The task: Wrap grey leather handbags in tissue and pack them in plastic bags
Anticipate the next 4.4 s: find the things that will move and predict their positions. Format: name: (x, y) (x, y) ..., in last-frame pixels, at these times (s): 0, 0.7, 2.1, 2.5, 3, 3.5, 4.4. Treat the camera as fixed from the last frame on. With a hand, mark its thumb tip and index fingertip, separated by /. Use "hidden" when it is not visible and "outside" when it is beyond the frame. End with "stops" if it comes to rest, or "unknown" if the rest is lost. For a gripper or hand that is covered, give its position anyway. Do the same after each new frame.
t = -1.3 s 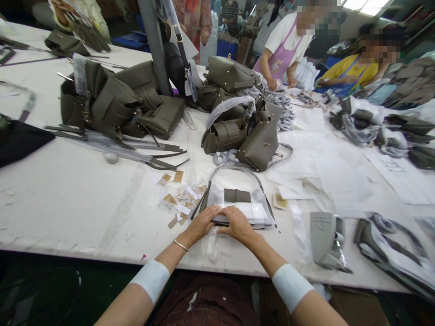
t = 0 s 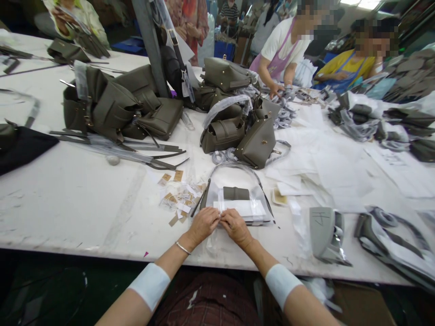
translucent wrapping strip: (213, 237) (213, 234) (220, 215) (219, 210) (219, 207) (219, 208) hidden
left hand: (219, 218)/(220, 219) (217, 221)/(220, 222) (220, 229)/(221, 222) (218, 212)/(217, 217) (221, 219)/(224, 215) (219, 224)/(226, 215) (221, 222)/(226, 214)
right hand: (221, 220)/(219, 222) (213, 257)/(213, 253) (226, 218)/(225, 222) (222, 207)/(222, 211) (220, 207)/(221, 209) (225, 207)/(220, 207) (360, 264)/(353, 266)

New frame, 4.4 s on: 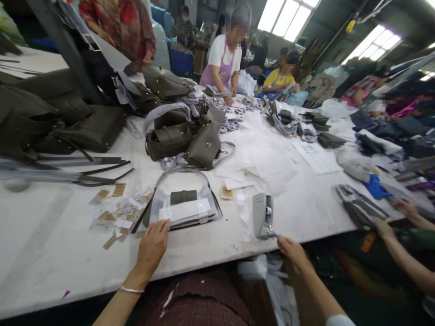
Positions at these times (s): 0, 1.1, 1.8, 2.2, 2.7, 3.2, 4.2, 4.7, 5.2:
left hand: (164, 231)/(171, 221) (163, 233)/(171, 222) (162, 235)/(169, 223) (162, 235)/(169, 222) (162, 236)/(170, 222) (162, 234)/(171, 222) (166, 223)/(168, 223) (115, 203)/(116, 196) (116, 191)/(113, 191)

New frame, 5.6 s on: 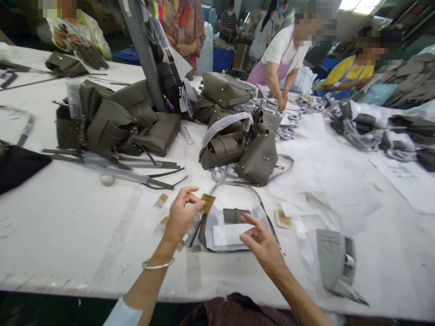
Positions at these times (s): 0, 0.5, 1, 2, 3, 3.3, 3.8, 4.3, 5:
grey leather handbag wrapped in tissue: (235, 228) (235, 228) (235, 228) (235, 228) (237, 230) (237, 232) (248, 245) (246, 245) (244, 246)
brown tag in clear sleeve: (207, 203) hidden hidden (193, 220) (219, 213) (227, 211) (223, 209) (228, 214) (209, 216)
left hand: (203, 202)/(198, 192) (208, 216)/(208, 205) (196, 222)/(195, 218) (192, 213)/(190, 209) (208, 209)/(208, 206) (206, 196)/(210, 195) (212, 203)/(216, 204) (207, 207)/(210, 209) (202, 201)/(205, 206)

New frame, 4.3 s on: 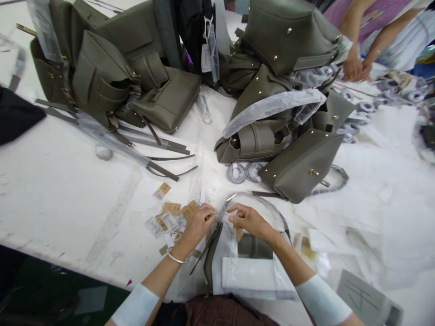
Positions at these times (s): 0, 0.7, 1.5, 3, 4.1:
brown tag in clear sleeve: (239, 232) (214, 229) (215, 223) hidden hidden
coiled strap in plastic wrap: (236, 173) (236, 173) (236, 173) (234, 175) (235, 215)
left hand: (214, 215)/(217, 218) (209, 209)/(212, 215) (219, 237)/(222, 222) (217, 208)/(219, 197) (233, 216)/(233, 206)
right hand: (229, 220)/(228, 216) (220, 222)/(224, 226) (220, 216)/(224, 219) (238, 169)/(237, 166) (238, 209)/(234, 204)

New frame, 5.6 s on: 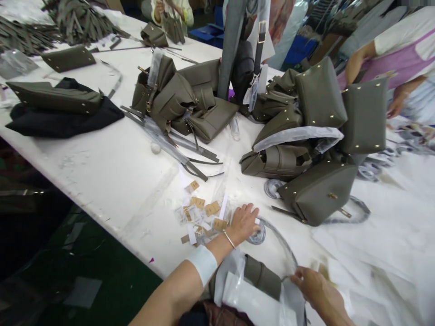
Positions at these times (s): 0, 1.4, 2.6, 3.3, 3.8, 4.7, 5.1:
grey leather handbag wrapped in tissue: (255, 288) (269, 299) (255, 290) (257, 289) (260, 290) (265, 288) (266, 289)
left hand: (256, 221)/(257, 212) (266, 220)/(264, 226) (252, 220)/(255, 219) (253, 219)/(257, 218) (255, 218)/(257, 215) (263, 217)/(258, 223) (265, 228)/(262, 225)

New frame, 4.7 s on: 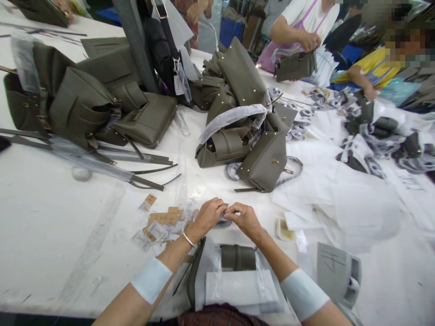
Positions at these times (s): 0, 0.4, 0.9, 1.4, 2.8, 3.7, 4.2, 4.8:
grey leather handbag wrapped in tissue: (238, 274) (238, 276) (238, 276) (238, 278) (243, 280) (245, 282) (236, 282) (234, 281)
left hand: (225, 206)/(223, 214) (227, 218)/(225, 215) (225, 225)/(225, 219) (226, 222)/(227, 217) (230, 217)/(223, 211) (229, 217)/(222, 212) (228, 221)/(222, 216) (227, 220)/(222, 215)
right hand: (225, 213)/(225, 216) (224, 216)/(231, 218) (226, 220)/(229, 222) (228, 220)/(225, 220) (364, 316)/(355, 314) outside (234, 231)/(233, 236) (228, 226)/(229, 228)

